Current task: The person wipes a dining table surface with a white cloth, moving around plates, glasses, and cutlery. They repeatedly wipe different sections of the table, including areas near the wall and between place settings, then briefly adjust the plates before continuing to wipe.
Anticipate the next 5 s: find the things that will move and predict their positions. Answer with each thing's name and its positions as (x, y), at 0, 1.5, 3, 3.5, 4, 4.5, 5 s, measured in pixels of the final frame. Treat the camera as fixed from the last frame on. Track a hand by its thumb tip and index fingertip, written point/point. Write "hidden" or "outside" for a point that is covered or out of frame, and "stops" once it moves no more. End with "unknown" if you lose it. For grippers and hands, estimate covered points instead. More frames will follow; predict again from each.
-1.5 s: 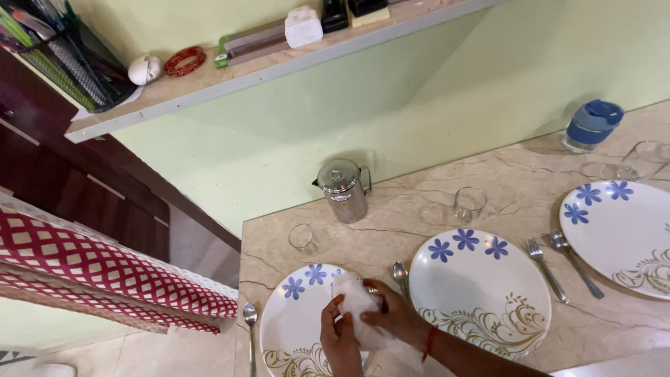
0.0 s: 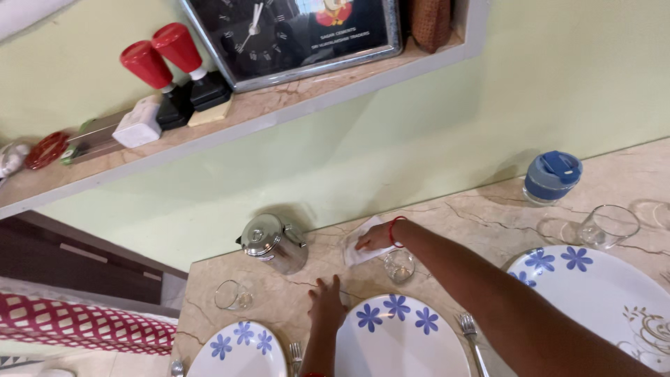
white cloth: (363, 241) outside outside outside outside outside outside
left hand: (344, 309)/(335, 276) (406, 358)/(403, 336) outside outside outside outside outside
right hand: (368, 249)/(358, 249) outside outside outside outside outside outside

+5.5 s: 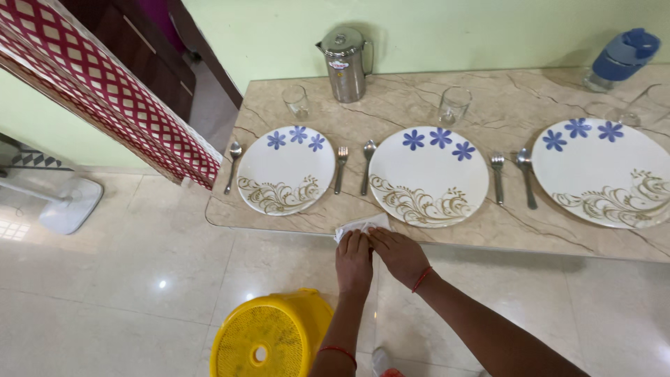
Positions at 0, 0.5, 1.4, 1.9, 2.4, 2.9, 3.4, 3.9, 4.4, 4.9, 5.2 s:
white cloth: (362, 227) (483, 238) outside outside outside outside outside (556, 237) (527, 232) (449, 231) (393, 229)
left hand: (369, 250)/(365, 234) (488, 259)/(487, 246) outside outside outside outside outside (558, 254)/(566, 239) (525, 250)/(532, 235) (448, 247)/(453, 233) (398, 245)/(403, 229)
right hand: (382, 250)/(370, 236) (506, 261)/(496, 246) outside outside outside outside outside (578, 250)/(578, 238) (545, 248)/(542, 234) (467, 246)/(461, 236) (416, 241)/(409, 229)

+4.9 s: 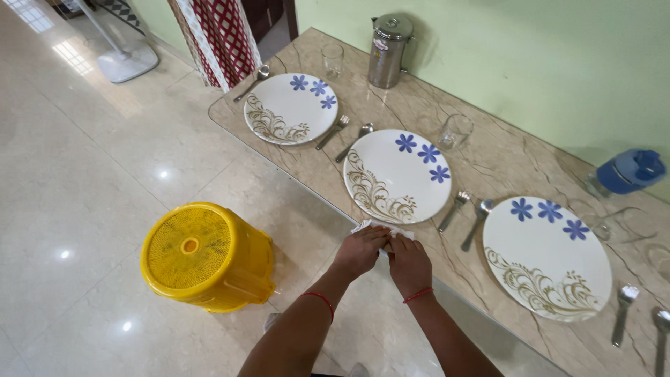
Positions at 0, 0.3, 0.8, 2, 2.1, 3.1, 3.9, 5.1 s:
white cloth: (385, 231) (343, 204) (285, 158) (231, 119) (234, 122) (289, 167) (381, 236) (516, 318)
left hand: (376, 244)/(388, 235) (338, 219)/(349, 208) (277, 170)/(285, 162) (232, 130)/(234, 115) (235, 135)/(236, 118) (292, 181)/(293, 163) (378, 250)/(385, 237) (495, 326)/(511, 318)
right hand: (392, 252)/(392, 241) (355, 225)/(356, 212) (292, 177)/(292, 168) (236, 133)/(234, 126) (240, 137)/(237, 129) (299, 186)/(293, 181) (390, 260)/(391, 245) (523, 341)/(526, 328)

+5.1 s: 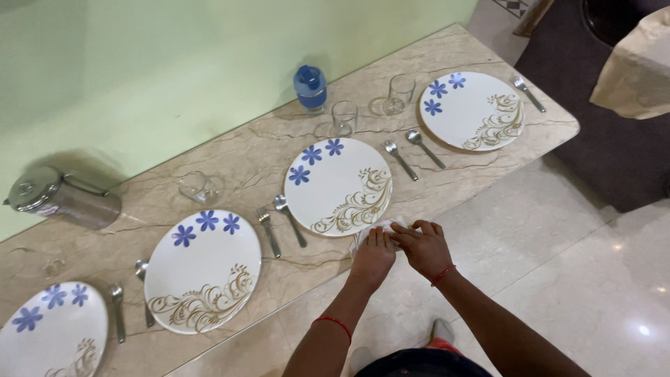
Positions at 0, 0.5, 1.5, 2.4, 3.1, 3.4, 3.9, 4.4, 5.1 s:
white cloth: (383, 231) (454, 194) (564, 137) (565, 127) (511, 164) (463, 182) (377, 231) (323, 258) (251, 297)
left hand: (383, 249)/(383, 232) (458, 213)/(457, 198) (582, 149)/(579, 146) (576, 149)/(574, 135) (527, 179)/(526, 171) (473, 200)/(472, 192) (390, 241)/(384, 228) (328, 273)/(321, 258) (263, 312)/(251, 297)
right hand: (400, 242)/(392, 233) (477, 204)/(471, 195) (582, 137)/(582, 131) (579, 134)/(574, 120) (535, 167)/(534, 167) (483, 186)/(480, 185) (399, 228)/(397, 228) (341, 269)/(325, 259) (272, 304)/(258, 297)

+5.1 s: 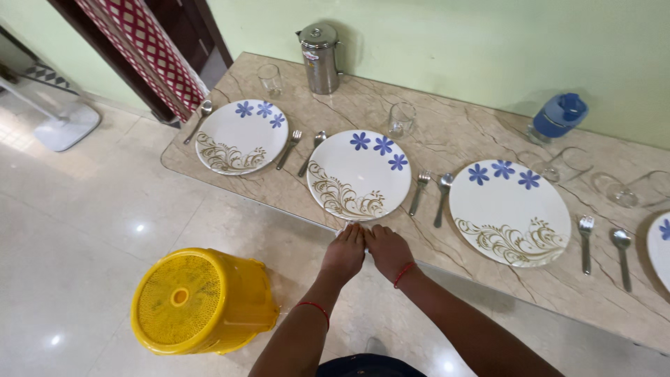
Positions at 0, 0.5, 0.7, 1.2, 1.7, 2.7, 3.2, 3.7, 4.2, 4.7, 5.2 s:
white cloth: (361, 227) (301, 201) (276, 189) (208, 168) (202, 169) (191, 171) (261, 196) (335, 231) (385, 251) (435, 268) (526, 298)
left hand: (358, 246)/(359, 228) (297, 215)/(298, 201) (268, 203)/(269, 189) (205, 182)/(205, 169) (184, 163)/(186, 155) (195, 186)/(185, 170) (269, 211)/(271, 196) (345, 245)/(346, 240) (390, 266)/(395, 255) (446, 293)/(449, 280) (538, 323)/(546, 309)
right hand: (372, 246)/(367, 232) (308, 214)/(303, 201) (277, 202)/(273, 190) (213, 182)/(210, 173) (190, 170)/(188, 163) (195, 184)/(192, 173) (277, 210)/(271, 197) (358, 246)/(351, 233) (410, 266)/(404, 252) (462, 290)/(462, 275) (567, 323)/(572, 309)

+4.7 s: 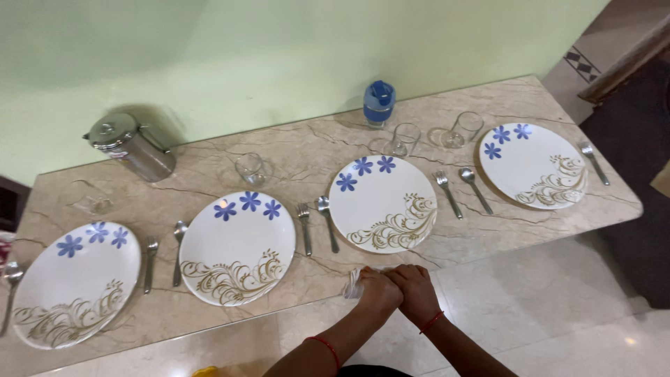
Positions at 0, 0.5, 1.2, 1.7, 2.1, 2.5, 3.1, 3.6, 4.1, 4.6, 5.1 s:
white cloth: (362, 279) (441, 256) (584, 223) (620, 210) (621, 203) (569, 211) (475, 236) (396, 256) (328, 274) (289, 286) (222, 297)
left hand: (383, 292)/(380, 277) (460, 268)/(459, 252) (580, 240)/(578, 225) (625, 235)/(611, 221) (606, 242)/(610, 224) (563, 237)/(565, 231) (474, 257)/(474, 244) (396, 275)/(396, 266) (320, 296)/(322, 285) (286, 310)/(281, 296) (223, 317)/(219, 307)
right hand: (391, 289)/(384, 276) (476, 261)/(474, 249) (611, 231)/(602, 223) (648, 218)/(632, 208) (628, 214)/(624, 213) (580, 224)/(575, 216) (487, 249)/(478, 235) (411, 269)/(404, 257) (341, 286)/(331, 277) (300, 302)/(291, 292) (243, 310)/(227, 298)

